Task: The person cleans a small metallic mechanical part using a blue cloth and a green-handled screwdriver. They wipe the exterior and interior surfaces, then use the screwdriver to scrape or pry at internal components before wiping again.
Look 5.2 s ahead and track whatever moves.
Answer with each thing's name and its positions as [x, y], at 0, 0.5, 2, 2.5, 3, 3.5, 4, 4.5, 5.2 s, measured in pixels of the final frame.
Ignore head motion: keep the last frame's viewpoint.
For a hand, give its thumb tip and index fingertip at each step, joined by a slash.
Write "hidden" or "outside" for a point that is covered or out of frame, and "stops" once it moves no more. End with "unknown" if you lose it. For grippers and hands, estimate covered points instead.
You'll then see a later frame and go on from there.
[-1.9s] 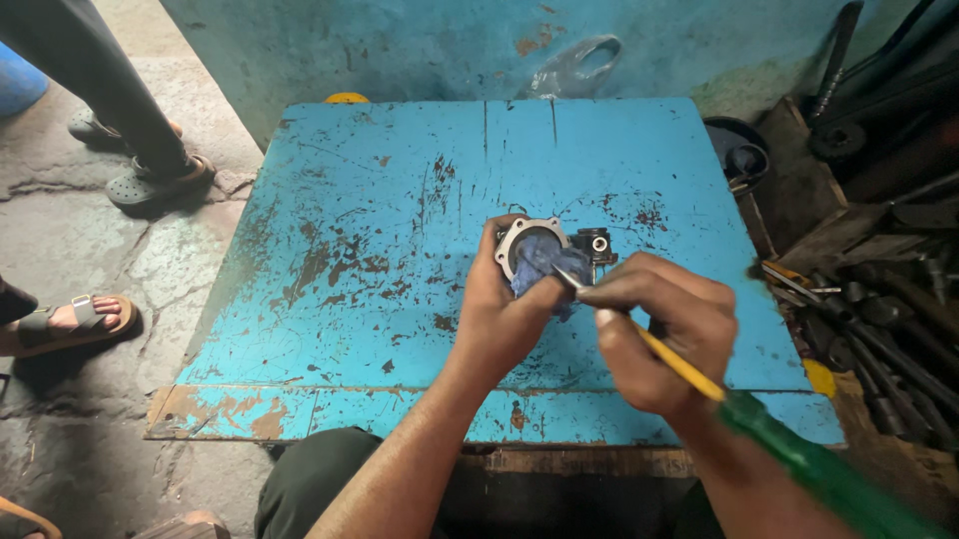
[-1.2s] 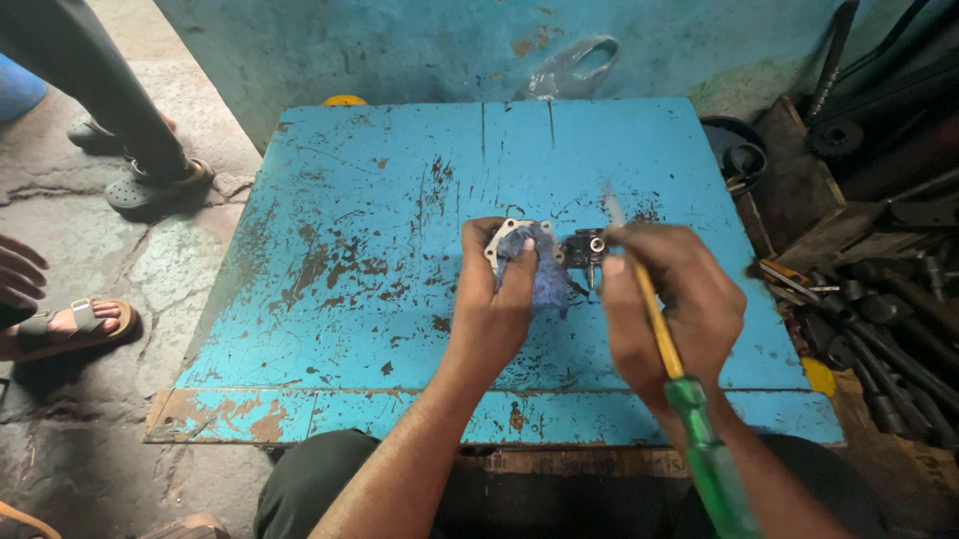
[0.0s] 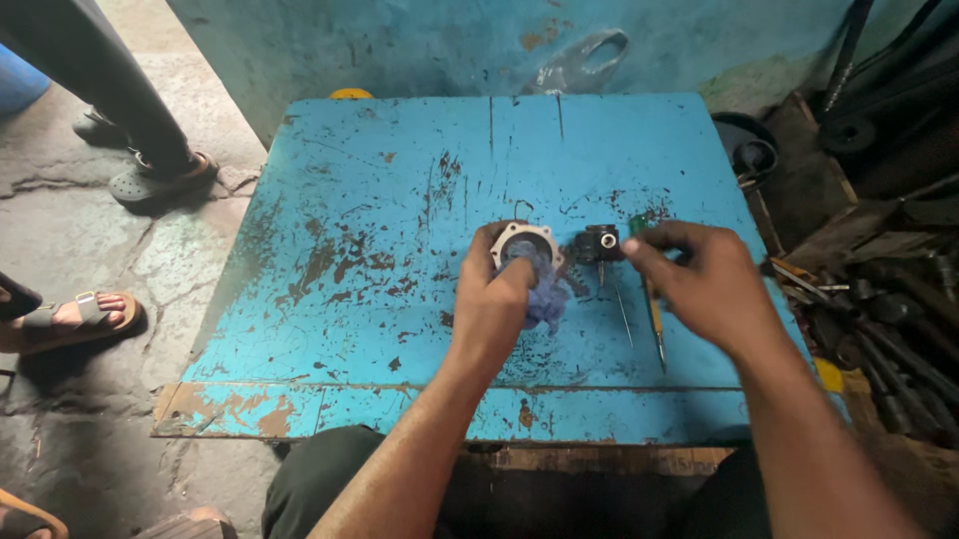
silver metal pump housing: [524, 253] [616, 254] [523, 276] [527, 288] [539, 299] [527, 296] [509, 300] [516, 294] [551, 303]
blue cloth: [542, 290] [627, 284] [620, 258] [608, 268] [581, 299] [555, 300] [528, 311] [537, 319] [574, 313]
left hand: [521, 267]/[524, 236] [606, 292]/[599, 234] [487, 236]/[534, 270] [481, 236]/[533, 260] [523, 243]/[553, 280] [501, 243]/[525, 285] [504, 260]/[525, 282] [526, 271]/[513, 286] [543, 265]/[544, 289]
right hand: [630, 246]/[642, 244] [618, 308]/[633, 263] [657, 259]/[646, 237] [589, 282]/[589, 254] [589, 323]/[592, 276] [558, 333]/[546, 296] [539, 343]/[516, 296] [542, 313]/[523, 320] [579, 303]/[585, 287]

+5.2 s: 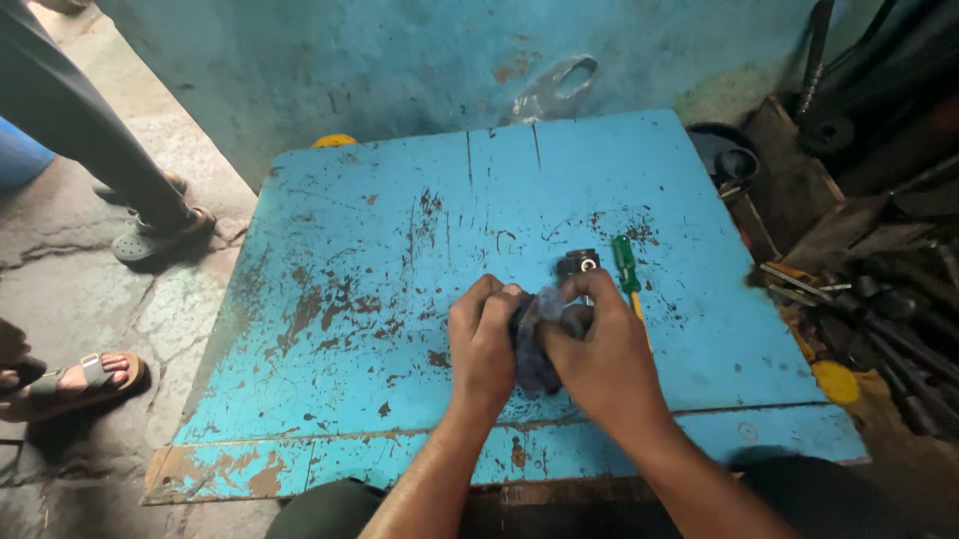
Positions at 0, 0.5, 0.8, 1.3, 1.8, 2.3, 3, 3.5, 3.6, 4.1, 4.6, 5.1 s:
silver metal pump housing: [520, 326] [504, 326] [522, 336] [486, 332] [496, 328] [496, 320] [504, 326] [524, 329] [536, 336] [542, 368] [532, 333] [511, 300]
blue cloth: [542, 335] [512, 347] [534, 345] [503, 335] [518, 354] [611, 294] [621, 297] [564, 289] [559, 288] [560, 308] [555, 340] [659, 349]
left hand: [507, 290]/[512, 313] [496, 291]/[516, 313] [515, 292]/[534, 319] [484, 287]/[502, 314] [499, 299]/[493, 316] [456, 276]/[496, 293] [473, 270]/[514, 295] [510, 295]/[545, 316] [517, 305]/[552, 327] [523, 344]/[557, 369] [526, 321]/[522, 309] [475, 277]/[511, 271]
right hand: [546, 325]/[552, 307] [515, 343]/[511, 323] [534, 327]/[533, 310] [534, 362]/[492, 319] [521, 346]/[498, 337] [639, 289]/[609, 295] [621, 265]/[624, 254] [543, 316]/[549, 257] [545, 316]/[546, 278] [554, 335]/[564, 299] [563, 333]/[559, 335] [642, 295]/[620, 311]

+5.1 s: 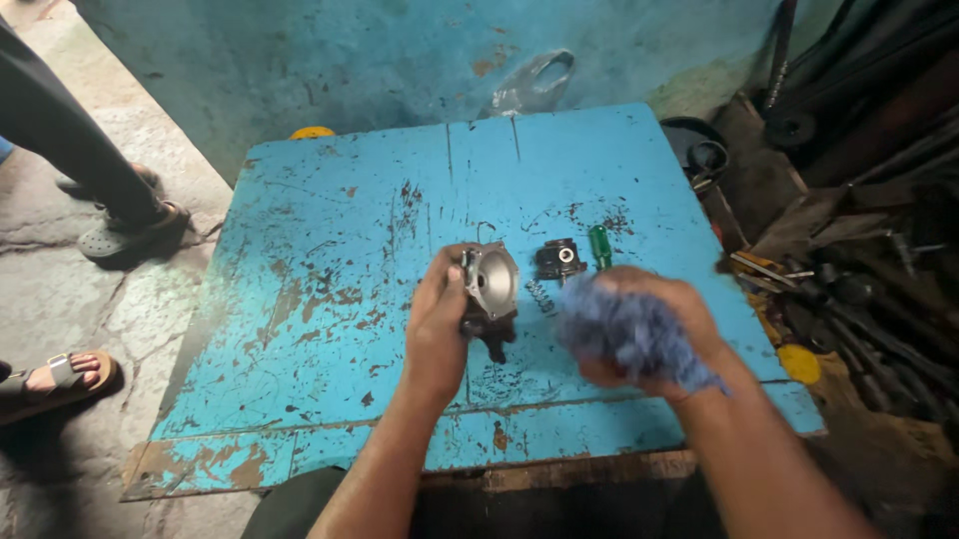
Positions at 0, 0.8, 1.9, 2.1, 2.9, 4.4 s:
silver metal pump housing: [489, 287] [497, 305] [453, 287] [442, 264] [498, 314] [445, 275]
blue cloth: [629, 331] [583, 260] [636, 262] [601, 280] [540, 322] [549, 319]
left hand: [453, 265]/[488, 259] [430, 258]/[513, 281] [405, 256]/[428, 249] [399, 244]/[452, 252] [473, 278]/[505, 301] [374, 266]/[464, 258]
right hand: [614, 281]/[593, 296] [593, 240]/[587, 233] [631, 230]/[594, 212] [604, 223]/[555, 233] [542, 328]/[521, 308] [528, 296]/[528, 277]

